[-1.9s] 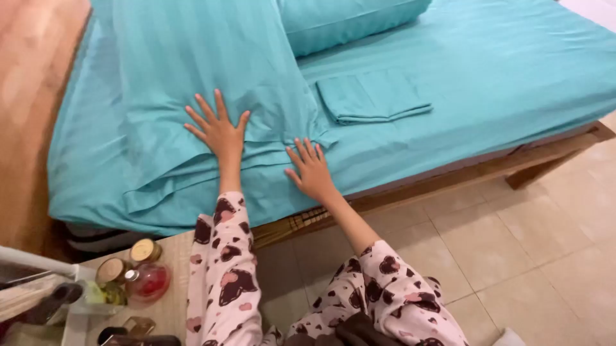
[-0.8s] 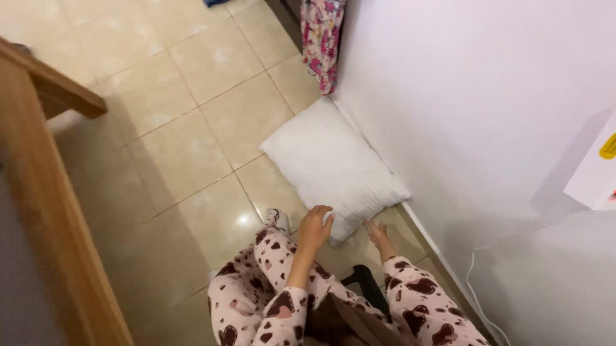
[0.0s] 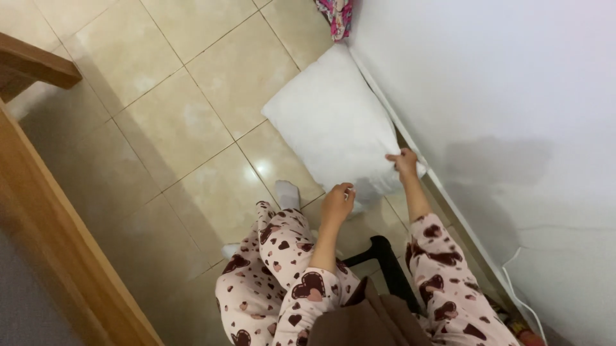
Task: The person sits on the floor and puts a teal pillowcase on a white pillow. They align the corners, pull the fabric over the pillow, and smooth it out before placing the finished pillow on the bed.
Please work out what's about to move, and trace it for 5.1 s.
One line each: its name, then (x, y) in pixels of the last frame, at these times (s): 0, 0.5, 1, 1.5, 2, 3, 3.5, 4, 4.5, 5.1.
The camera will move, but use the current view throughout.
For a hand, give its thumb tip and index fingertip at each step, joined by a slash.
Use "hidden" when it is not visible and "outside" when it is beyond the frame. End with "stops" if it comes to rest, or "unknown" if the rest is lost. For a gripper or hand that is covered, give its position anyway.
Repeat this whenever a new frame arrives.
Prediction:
white pillow: (337, 128) (321, 205) (290, 224) (308, 268) (309, 319) outside outside outside outside outside
teal pillowcase: outside outside outside outside outside outside outside outside outside (243, 252)
left hand: (354, 190)/(351, 185) (269, 196)/(237, 191) (169, 299)/(167, 290) outside outside/(261, 317) outside outside/(209, 334) outside outside outside
right hand: (386, 157)/(394, 154) (345, 266)/(353, 265) (397, 307)/(398, 316) (423, 289)/(409, 295) (270, 289)/(257, 266) (157, 311)/(196, 276) (252, 259)/(240, 240) (255, 318)/(235, 305) (248, 317)/(233, 301) (278, 273)/(279, 266)

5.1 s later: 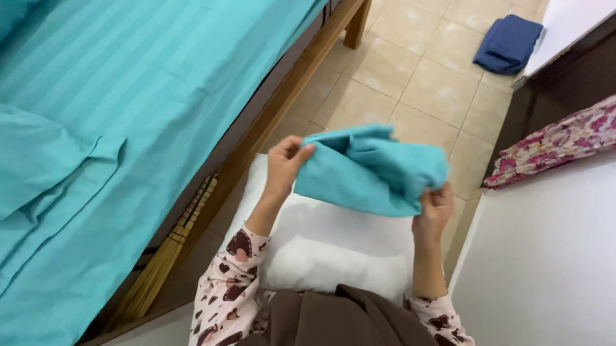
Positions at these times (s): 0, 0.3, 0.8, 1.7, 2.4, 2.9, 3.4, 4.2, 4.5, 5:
teal pillowcase: (373, 173) (371, 199) (339, 206) (339, 197) (339, 194) (341, 194) (338, 188) (344, 185) (344, 192) (335, 202)
left hand: (313, 150)/(311, 153) (282, 201)/(281, 207) (290, 161)/(290, 159) (298, 200)/(300, 182) (331, 201)/(327, 189) (274, 176)/(278, 171) (266, 150)/(266, 140) (374, 229)/(377, 214) (367, 217)/(366, 213) (304, 211)/(308, 210)
right hand: (422, 191)/(427, 189) (488, 248)/(471, 249) (392, 198)/(414, 182) (406, 209)/(406, 195) (383, 198)/(378, 191) (394, 174)/(389, 170) (392, 170)/(392, 168) (414, 123)/(414, 123) (397, 166)/(405, 139) (371, 231)/(361, 199)

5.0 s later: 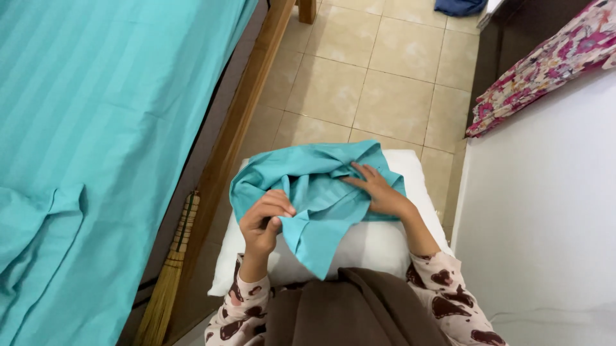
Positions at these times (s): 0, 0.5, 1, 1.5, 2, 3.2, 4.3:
teal pillowcase: (318, 192) (359, 119) (324, 174) (319, 202) (320, 200) (334, 183) (313, 149)
left hand: (281, 213)/(286, 210) (251, 156)/(258, 153) (219, 213)/(237, 199) (325, 247)/(318, 221) (321, 214)/(317, 198) (249, 207)/(253, 190) (266, 147)/(267, 146)
right hand: (360, 211)/(344, 182) (421, 40)/(419, 37) (417, 179)/(406, 169) (387, 243)/(376, 220) (363, 199)/(357, 190) (420, 128)/(429, 131) (379, 83)/(378, 77)

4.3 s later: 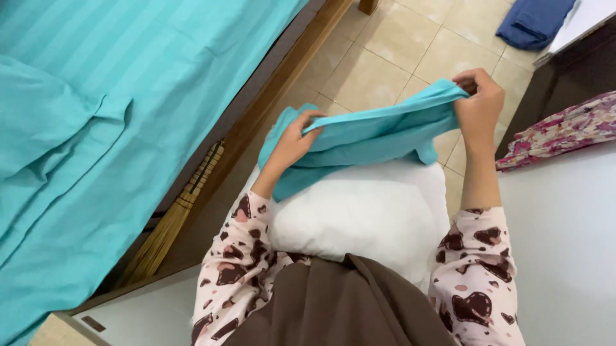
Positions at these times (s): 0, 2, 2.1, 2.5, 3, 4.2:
white pillow: (354, 211) (399, 194) (405, 191) (379, 186) (358, 186) (383, 188)
teal pillowcase: (361, 137) hidden (323, 61) (291, 128) (269, 175) (253, 183)
right hand: (449, 89)/(450, 82) (481, 221)/(481, 217) (488, 218)/(489, 213) (433, 168)/(436, 167) (360, 117)/(378, 113) (289, 200)/(281, 166)

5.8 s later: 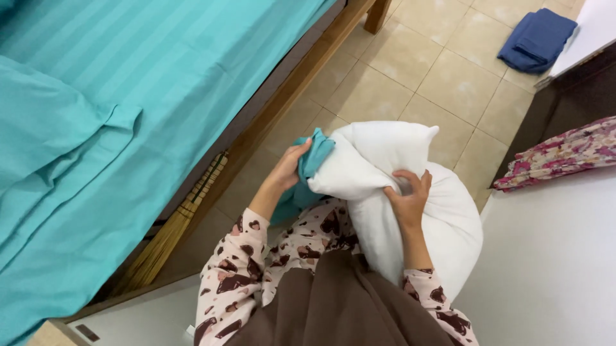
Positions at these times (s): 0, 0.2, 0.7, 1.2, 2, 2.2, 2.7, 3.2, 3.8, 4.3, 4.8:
white pillow: (404, 207) (411, 217) (417, 225) (411, 224) (409, 222) (411, 222) (400, 215) (393, 213) (401, 215) stops
teal pillowcase: (306, 173) (321, 142) (349, 156) (336, 151) (315, 184) (318, 180) (314, 187) (311, 187) (316, 198) (317, 190) (331, 177)
left hand: (308, 141)/(319, 146) (322, 123)/(332, 132) (342, 205)/(359, 174) (275, 172)/(277, 161) (340, 231)/(340, 216) (337, 209)/(323, 202) (342, 173)/(341, 172) (314, 178)/(315, 182) (359, 131)/(358, 126) (349, 139)/(348, 134) (350, 226)/(338, 206)
right hand: (387, 188)/(398, 177) (369, 202)/(376, 187) (370, 198)/(374, 182) (372, 188)/(380, 173) (344, 180)/(356, 159) (333, 189)/(347, 160) (356, 159)/(361, 153) (352, 150)/(353, 149) (353, 155)/(359, 139) (358, 145)/(363, 142) (377, 143)/(392, 135)

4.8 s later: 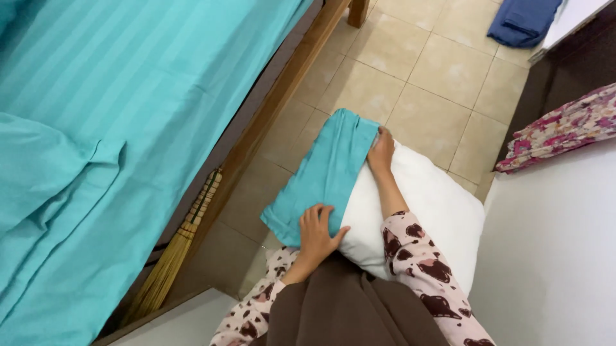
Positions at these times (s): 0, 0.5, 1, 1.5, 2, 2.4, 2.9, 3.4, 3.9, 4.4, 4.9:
white pillow: (395, 207) (383, 200) (385, 201) (386, 216) (381, 214) (378, 203) (378, 206) (387, 139) (372, 208) (375, 175) (363, 146)
teal pillowcase: (322, 178) (317, 168) (318, 169) (302, 154) (309, 170) (312, 169) (319, 140) (406, 28) (381, 126) (334, 122) (416, 200)
left hand: (346, 225)/(331, 206) (357, 224)/(346, 205) (337, 209)/(333, 195) (358, 130)/(353, 121) (368, 184)/(374, 175) (329, 210)/(319, 194) (294, 170)/(291, 161) (360, 30)/(353, 15) (338, 175)/(342, 159) (310, 185)/(309, 150) (301, 126)/(301, 120)
right hand: (365, 138)/(379, 128) (366, 140)/(367, 136) (398, 148)/(411, 148) (364, 172)/(375, 160) (373, 162)/(395, 144) (382, 150)/(401, 140) (422, 137)/(419, 141) (436, 136)/(435, 138) (425, 186)/(436, 189) (434, 158)/(432, 156) (439, 120)/(432, 123)

